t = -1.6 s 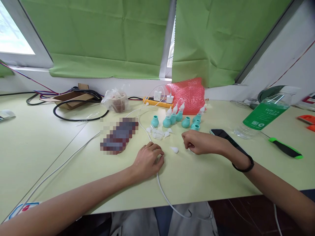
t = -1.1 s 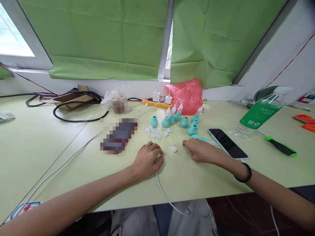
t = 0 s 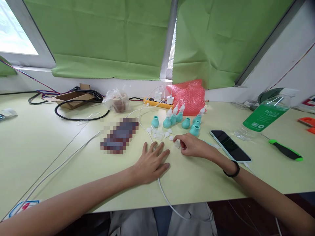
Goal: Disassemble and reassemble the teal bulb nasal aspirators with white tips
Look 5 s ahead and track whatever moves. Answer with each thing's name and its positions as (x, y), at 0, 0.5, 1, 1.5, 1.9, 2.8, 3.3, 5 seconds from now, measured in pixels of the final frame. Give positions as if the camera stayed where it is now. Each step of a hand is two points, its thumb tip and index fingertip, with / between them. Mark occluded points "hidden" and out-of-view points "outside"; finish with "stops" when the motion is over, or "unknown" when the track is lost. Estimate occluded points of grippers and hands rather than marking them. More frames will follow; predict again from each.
clear plastic chamber: (178, 144) (172, 154) (164, 150) (164, 151) (164, 151) (164, 151) (164, 151) (163, 146)
left hand: (170, 166)/(171, 153) (164, 154)/(162, 156) (162, 156)/(164, 148) (163, 155)/(166, 151) stops
right hand: (184, 149)/(173, 144) (167, 159)/(162, 151) (168, 151)/(167, 149) (168, 150)/(166, 148) (168, 152)/(164, 148) (168, 152)/(165, 152) stops

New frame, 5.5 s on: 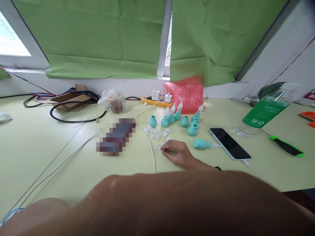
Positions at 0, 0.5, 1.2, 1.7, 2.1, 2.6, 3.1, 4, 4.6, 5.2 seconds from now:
right hand: (165, 151)/(162, 152) (168, 145)/(166, 145) (165, 149)/(163, 147) (163, 151)/(161, 150) (163, 150)/(163, 152) (163, 155)/(162, 153) (164, 152)/(163, 150) (164, 152)/(161, 151) stops

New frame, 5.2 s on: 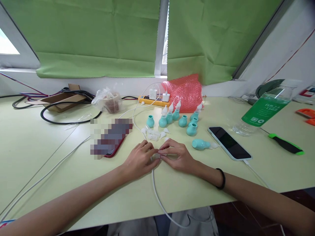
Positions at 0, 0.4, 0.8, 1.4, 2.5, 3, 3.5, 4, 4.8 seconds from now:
teal aspirator bulb: (191, 130) (191, 130) (191, 130) (191, 130) (191, 130) (191, 129) (174, 140) (171, 151) (173, 155)
clear plastic chamber: (158, 155) (158, 155) (158, 155) (159, 155) (159, 154) (157, 148) (156, 149) (155, 150) (157, 155)
left hand: (158, 159)/(159, 155) (159, 159)/(158, 154) (159, 158)/(158, 155) (161, 160)/(161, 153) (161, 160)/(160, 154) (157, 153)/(158, 145) (158, 153)/(156, 147) (155, 149)/(154, 151) (160, 160)/(160, 155)
right hand: (162, 156)/(157, 153) (161, 155)/(158, 153) (162, 157)/(160, 157) (162, 158)/(160, 154) (162, 158)/(160, 152) (189, 124)/(196, 121) (175, 145)/(178, 138) (171, 157)/(165, 149) (169, 161)/(170, 159)

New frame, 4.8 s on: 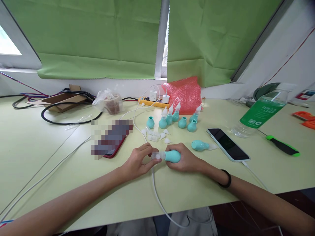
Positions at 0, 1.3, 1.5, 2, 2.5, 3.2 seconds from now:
teal aspirator bulb: (173, 156) (174, 158) (166, 151) (153, 164) (148, 159) (151, 164)
white cone tip: (167, 140) (167, 140) (169, 140) (168, 140) (166, 155) (166, 159)
clear plastic chamber: (157, 156) (161, 163) (153, 150) (156, 147) (159, 155) (161, 158)
left hand: (160, 161)/(160, 155) (161, 167)/(167, 160) (159, 155)/(157, 149) (157, 150)/(160, 147) (159, 159)/(160, 153) (160, 164)/(161, 159)
right hand: (169, 162)/(170, 159) (166, 160)/(164, 163) (170, 143)/(168, 139) (167, 145)/(167, 140) (166, 161)/(163, 154) (166, 165)/(164, 161)

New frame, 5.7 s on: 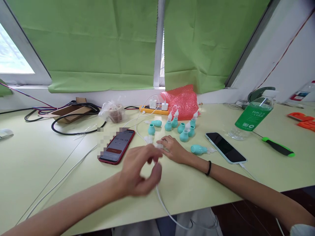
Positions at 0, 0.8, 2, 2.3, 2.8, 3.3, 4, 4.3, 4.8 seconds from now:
clear plastic chamber: (156, 143) (156, 143) (162, 151) (162, 152) (166, 156) stops
left hand: (157, 161)/(162, 155) (155, 148)/(162, 144) (163, 154)/(163, 147) (163, 156)/(161, 151) (166, 160)/(167, 155) (165, 158)/(166, 154) (165, 157)/(163, 156) stops
right hand: (161, 149)/(157, 143) (172, 147)/(168, 142) (172, 151)/(173, 152) (170, 150)/(169, 149) (169, 153)/(165, 150) (170, 153)/(165, 152) (170, 157)/(164, 155) (169, 156)/(165, 155) (169, 158)/(166, 159)

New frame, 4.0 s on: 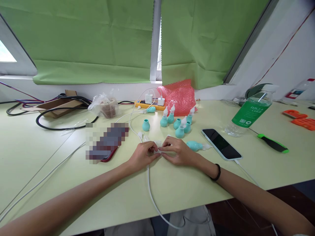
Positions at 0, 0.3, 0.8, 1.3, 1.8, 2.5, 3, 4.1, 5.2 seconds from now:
teal aspirator bulb: (146, 125) (146, 125) (146, 125) (146, 125) (146, 125) (146, 125) (146, 125) (146, 159) (152, 161)
clear plastic chamber: (158, 151) (158, 151) (158, 152) (159, 150) (160, 151) (161, 150) (161, 142) (158, 156) (160, 158)
left hand: (159, 154)/(156, 153) (158, 153)/(155, 155) (158, 154)/(155, 156) (159, 153)/(159, 149) (159, 154)/(160, 150) (159, 155)/(163, 151) (149, 125)/(144, 120) (155, 161)/(153, 155) (155, 164)/(154, 157)
right hand: (163, 154)/(158, 152) (163, 154)/(158, 152) (162, 155)/(159, 156) (162, 154)/(159, 150) (162, 154)/(159, 148) (161, 156)/(159, 144) (163, 147)/(161, 140) (161, 159)/(159, 155) (160, 159)/(161, 164)

